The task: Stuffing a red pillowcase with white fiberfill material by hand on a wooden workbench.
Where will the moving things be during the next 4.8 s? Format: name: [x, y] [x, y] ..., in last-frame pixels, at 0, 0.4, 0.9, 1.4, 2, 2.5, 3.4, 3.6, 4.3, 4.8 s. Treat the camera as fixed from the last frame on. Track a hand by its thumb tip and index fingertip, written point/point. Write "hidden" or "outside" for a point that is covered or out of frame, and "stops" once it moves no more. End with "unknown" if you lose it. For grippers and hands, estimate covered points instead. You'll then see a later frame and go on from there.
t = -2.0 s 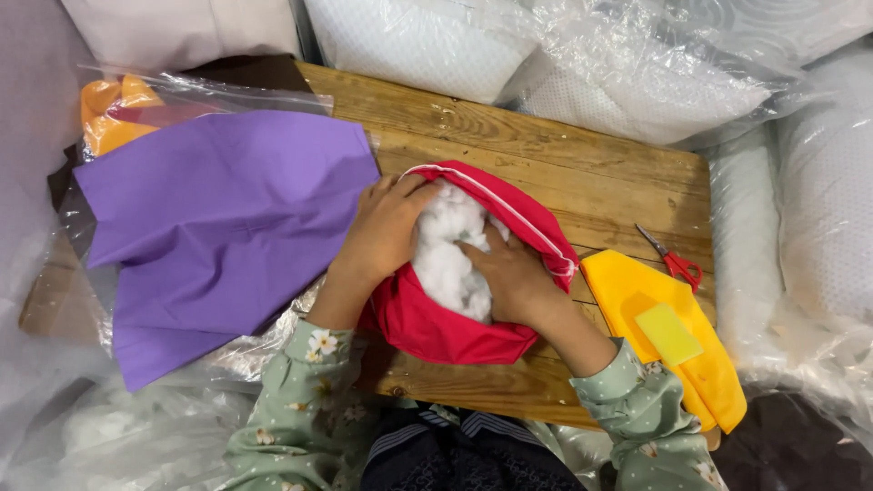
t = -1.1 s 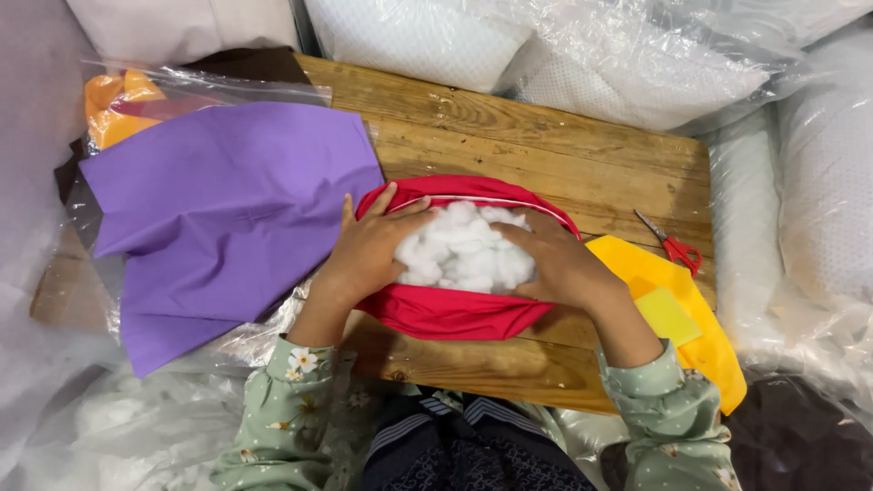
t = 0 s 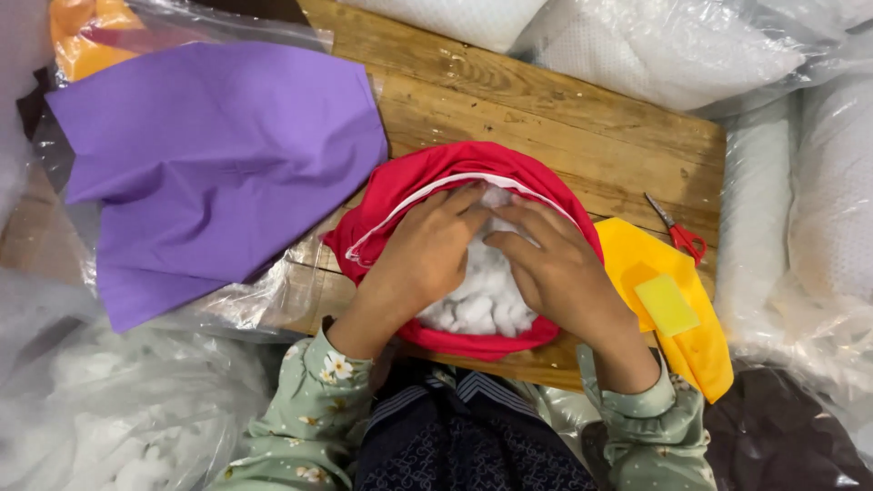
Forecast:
red pillowcase: [467, 250] [471, 252] [471, 266] [471, 266] [471, 266] [471, 266] [471, 266] [471, 266] [466, 259] [467, 226]
handful of white fiberfill: hidden hidden hidden hidden hidden [132, 433] outside [221, 471] [464, 281] [472, 233]
left hand: [463, 244]/[490, 213] [423, 247]/[427, 230] [422, 316]/[443, 314] [320, 438]/[328, 406] outside [142, 484]/[116, 463] outside outside [466, 310]/[489, 254] [468, 267]/[470, 195]
right hand: [511, 251]/[483, 239] [519, 285]/[498, 250] [543, 340]/[535, 302] [448, 395]/[437, 376] outside [179, 424]/[187, 391] outside [217, 416]/[235, 370] [500, 289]/[497, 278] [513, 244]/[487, 215]

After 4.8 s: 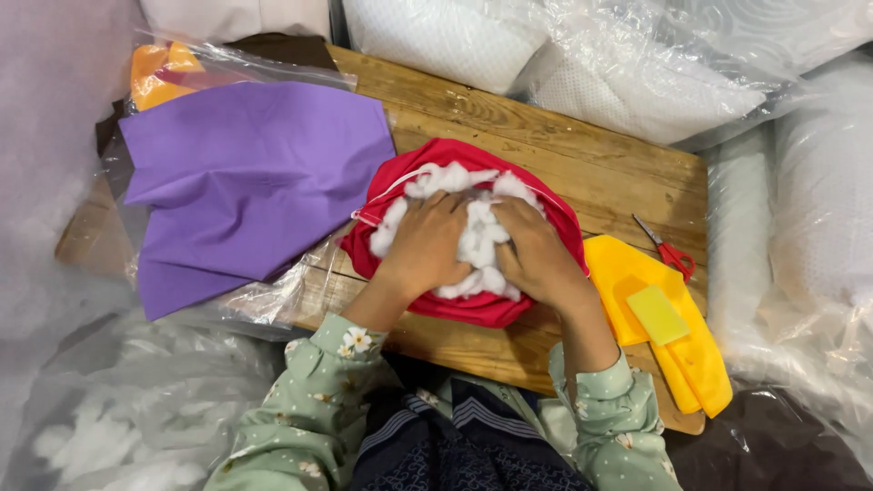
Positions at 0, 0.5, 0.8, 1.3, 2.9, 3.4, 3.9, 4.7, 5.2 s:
red pillowcase: [467, 232] [466, 235] [470, 242] [505, 208] [505, 199] [498, 201] [510, 200] stops
left hand: [468, 268]/[469, 205] [431, 224]/[441, 201] [481, 289]/[485, 245] [497, 224]/[496, 181] unknown
right hand: [505, 241]/[482, 215] [515, 252]/[492, 231] [503, 257]/[483, 237] [573, 236]/[547, 190] [550, 212]/[558, 167] [482, 218]/[488, 177] [509, 215]/[516, 173] [552, 225]/[526, 185] [507, 216]/[518, 158]

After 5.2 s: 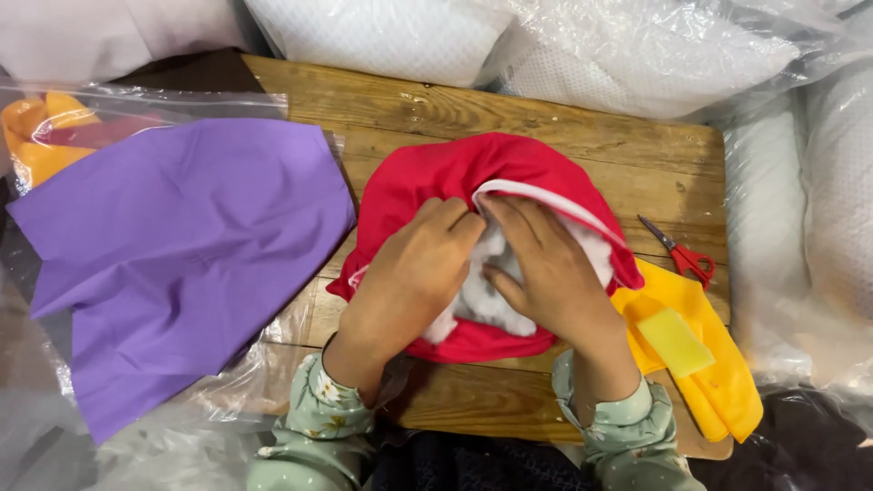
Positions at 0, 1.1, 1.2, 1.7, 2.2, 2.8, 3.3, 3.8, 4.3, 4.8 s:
red pillowcase: [487, 245] [484, 255] [480, 259] [454, 259] [454, 235] [517, 314] [522, 330] [510, 303] [502, 303] [502, 320]
left hand: [460, 259]/[480, 230] [384, 245]/[420, 181] [364, 251]/[400, 177] [458, 295]/[457, 224] [445, 233]/[448, 224] [459, 349]/[467, 313] [462, 364]/[479, 304] [407, 315]/[416, 296] [447, 345]/[449, 283] [419, 369]/[434, 295]
right hand: [480, 273]/[483, 204] [475, 272]/[452, 233] [481, 278]/[447, 258] [491, 281]/[477, 244] [492, 287]/[470, 235] [574, 310]/[533, 284] [513, 375]/[495, 324] [567, 315]/[560, 302] [496, 308]/[472, 291] [561, 337]/[509, 294]

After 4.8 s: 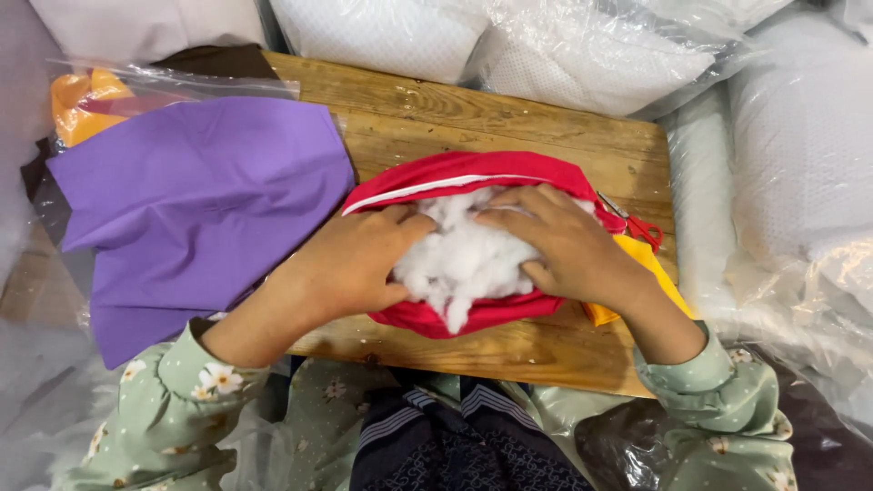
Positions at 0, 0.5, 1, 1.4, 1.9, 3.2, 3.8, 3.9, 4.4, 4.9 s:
red pillowcase: [477, 240] [464, 232] [476, 242] [484, 245] [471, 242] [472, 254] [470, 248] [468, 259] [468, 260] [475, 257]
left hand: [409, 287]/[423, 227] [459, 274]/[463, 218] [428, 267]/[428, 235] [374, 270]/[371, 248] [356, 253]/[346, 247] [326, 219]/[339, 210] [422, 253]/[440, 248] [401, 273]/[430, 245] [446, 318]/[435, 261] [387, 246]/[390, 252]
right hand: [525, 258]/[483, 218] [480, 261]/[470, 215] [511, 247]/[522, 231] [643, 253]/[632, 224] [634, 222]/[595, 212] [643, 224]/[642, 226] [498, 296]/[465, 257] [505, 307]/[484, 261] [480, 314]/[463, 268] [546, 282]/[527, 263]

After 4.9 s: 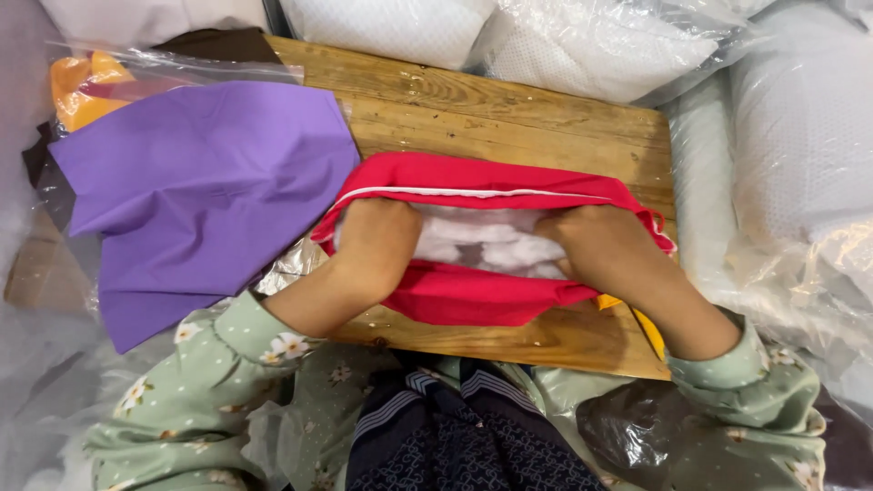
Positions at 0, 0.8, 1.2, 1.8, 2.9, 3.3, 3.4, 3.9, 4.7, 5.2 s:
red pillowcase: [484, 239] [475, 229] [482, 231] [482, 231] [480, 214] [485, 228] stops
handful of white fiberfill: hidden hidden hidden hidden hidden hidden hidden hidden [129, 490] [246, 420]
left hand: [396, 228]/[398, 234] [424, 205]/[440, 189] [524, 412]/[560, 405] outside [459, 258]/[457, 205] [389, 361]/[385, 340] [334, 409]/[333, 400] outside outside outside/[65, 489]
right hand: [555, 262]/[536, 244] [536, 277]/[528, 248] [552, 273]/[552, 255] [487, 266]/[476, 252] [485, 254]/[469, 215] [393, 339]/[385, 327] [318, 407]/[307, 395] outside outside [287, 429]/[269, 326]

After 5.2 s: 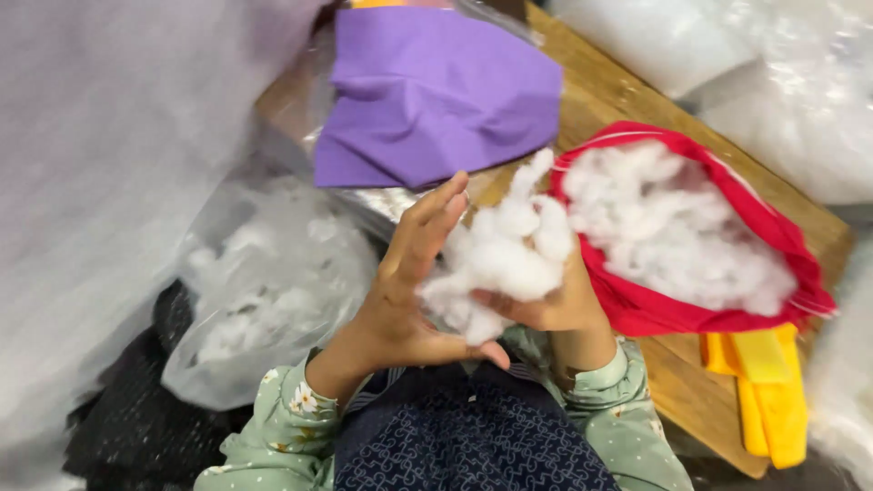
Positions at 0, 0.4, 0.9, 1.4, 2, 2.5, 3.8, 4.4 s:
red pillowcase: [682, 232] [682, 232] [640, 239] [662, 244] [627, 247] [631, 238] [644, 236] [633, 243]
handful of white fiberfill: [501, 256] [799, 238] [724, 218] hidden hidden hidden hidden hidden
left hand: [504, 366]/[459, 209] [737, 216]/[780, 215] [718, 213]/[781, 177] [660, 172]/[731, 135] [633, 201]/[641, 195] [668, 198]/[711, 173] [673, 148]/[686, 106] [607, 104]/[612, 103]
right hand: [482, 293]/[510, 207] [742, 246]/[763, 218] [711, 244]/[726, 230] [753, 246]/[758, 213] [738, 232]/[727, 214] [682, 231]/[685, 220] [742, 233]/[732, 219] [800, 276]/[811, 264]

